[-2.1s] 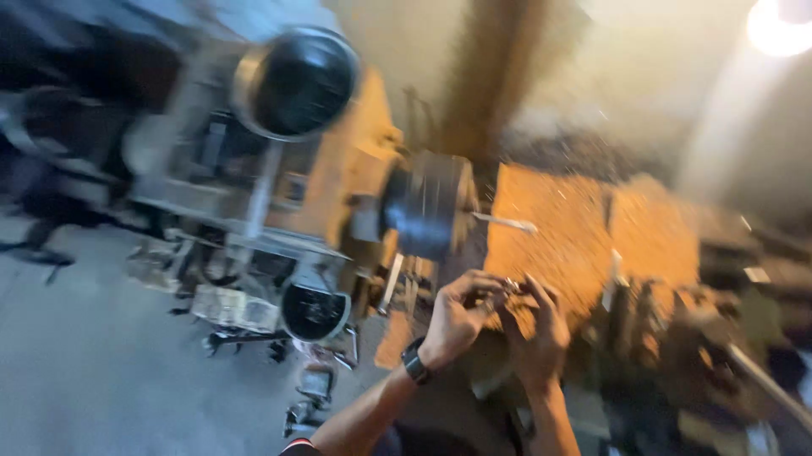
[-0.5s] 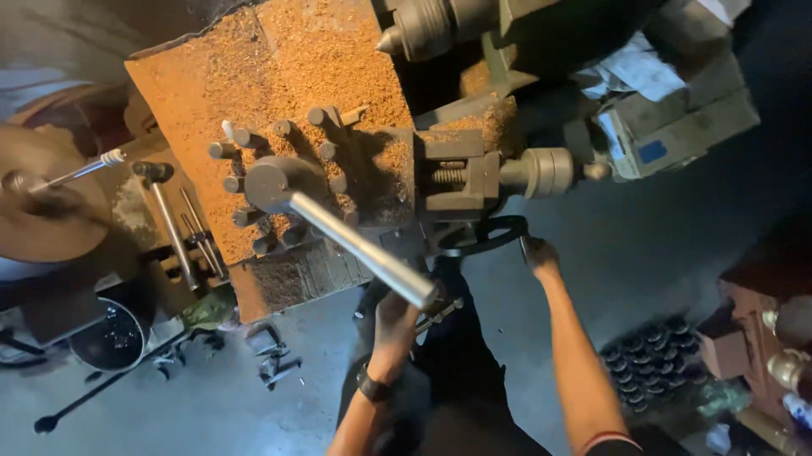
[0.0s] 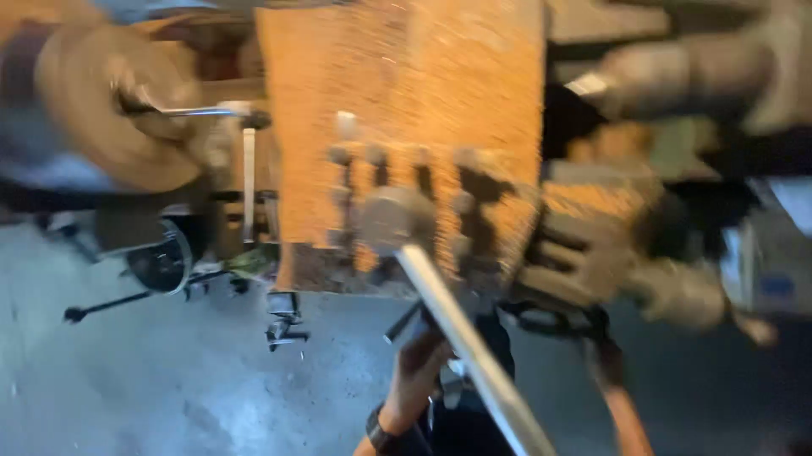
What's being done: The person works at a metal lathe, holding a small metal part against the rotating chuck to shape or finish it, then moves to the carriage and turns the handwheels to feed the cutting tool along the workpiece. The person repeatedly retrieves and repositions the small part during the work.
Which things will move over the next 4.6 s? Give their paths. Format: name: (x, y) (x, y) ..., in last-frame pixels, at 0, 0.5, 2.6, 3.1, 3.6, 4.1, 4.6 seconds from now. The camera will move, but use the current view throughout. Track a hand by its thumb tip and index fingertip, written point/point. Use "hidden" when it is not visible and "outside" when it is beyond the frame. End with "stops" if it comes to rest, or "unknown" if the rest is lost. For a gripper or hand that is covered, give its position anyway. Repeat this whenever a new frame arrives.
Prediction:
black carriage handwheel: (554, 319) hidden hidden hidden (499, 320) (498, 310) (494, 313)
chrome cross-slide crank with black handle: (453, 384) hidden hidden hidden (424, 384) stops
right hand: (611, 333)/(602, 320) (617, 315)/(610, 313) (618, 169)/(631, 179) (605, 168)/(619, 178) (566, 312)/(571, 323) (532, 331)/(538, 340) (534, 340)/(538, 345)

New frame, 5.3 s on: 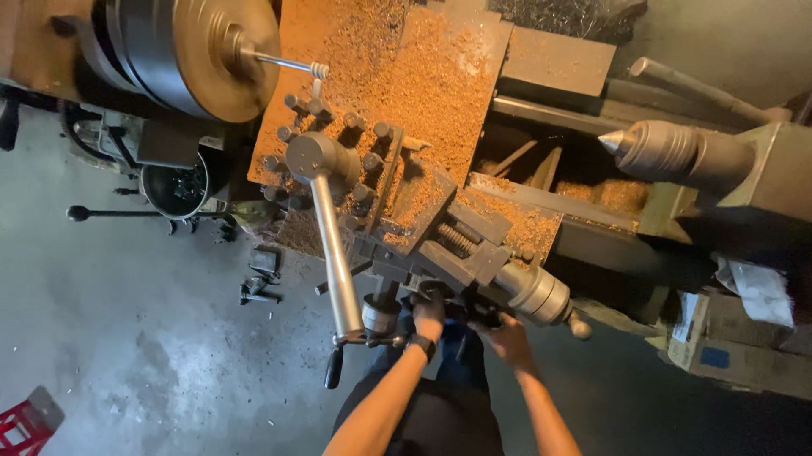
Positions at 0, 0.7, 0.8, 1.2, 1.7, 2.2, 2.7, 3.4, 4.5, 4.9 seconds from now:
left hand: (437, 293)/(427, 294) (427, 283)/(423, 287) (427, 281)/(428, 280) (443, 308)/(425, 286) (373, 337)/(347, 318) (378, 335)/(350, 313) (436, 320)/(438, 300) (459, 306)/(456, 294) (463, 310)/(463, 302) (466, 307)/(466, 295)
right hand: (474, 327)/(479, 316) (490, 325)/(501, 324) (484, 323)/(492, 316) (461, 316)/(477, 304) (422, 306)/(450, 294) (435, 293)/(456, 290) (486, 301)/(486, 297) (496, 299)/(497, 295) (498, 310)/(494, 299) (492, 291)/(491, 293)

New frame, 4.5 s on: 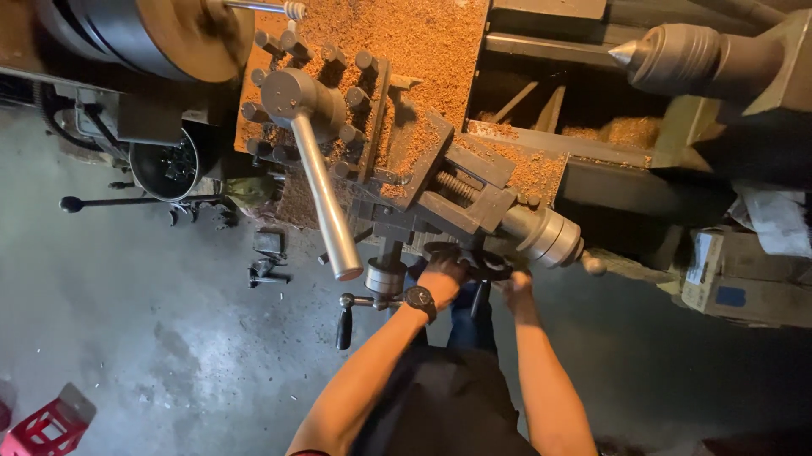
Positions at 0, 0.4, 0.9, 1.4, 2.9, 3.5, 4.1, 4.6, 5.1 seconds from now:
left hand: (466, 273)/(465, 266) (469, 270)/(467, 258) (469, 277)/(472, 258) (455, 279)/(449, 273) (459, 276)/(450, 268) (481, 275)/(482, 265) (415, 286)/(400, 266) (377, 301)/(352, 286) (389, 303)/(364, 294)
right hand: (505, 272)/(501, 261) (496, 252)/(497, 255) (496, 260)/(486, 254) (499, 275)/(502, 274) (504, 262)/(498, 258) (493, 253)/(494, 253) (507, 251)/(497, 248) (510, 249)/(497, 246) (503, 257)/(493, 248)

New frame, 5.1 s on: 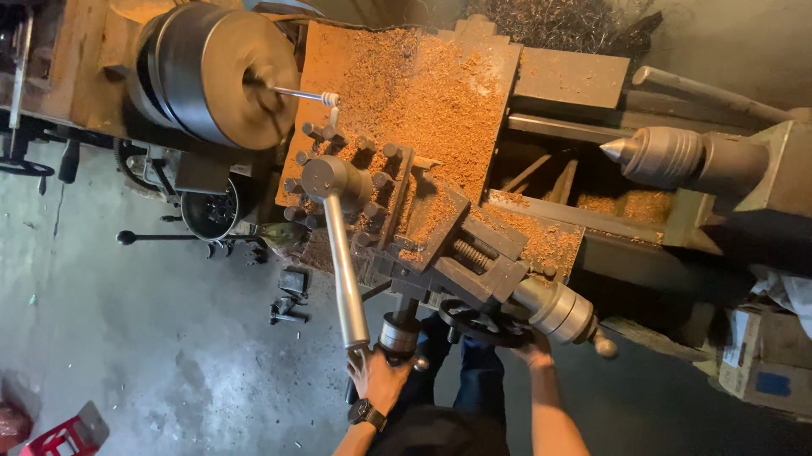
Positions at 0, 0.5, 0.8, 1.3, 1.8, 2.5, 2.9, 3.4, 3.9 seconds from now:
left hand: (413, 360)/(388, 348) (413, 360)/(389, 344) (438, 358)/(421, 338) (500, 319)/(490, 323) (475, 312)/(470, 319) (493, 319)/(482, 320) (478, 315)/(472, 320) (465, 302)/(472, 309) (491, 320)/(484, 311)
right hand: (524, 317)/(513, 307) (519, 347)/(521, 332) (519, 346)/(516, 334) (504, 340)/(510, 331) (508, 345)/(513, 330) (507, 343)/(509, 326) (508, 346)/(509, 329) (518, 346)/(524, 339) (503, 334)/(513, 321)

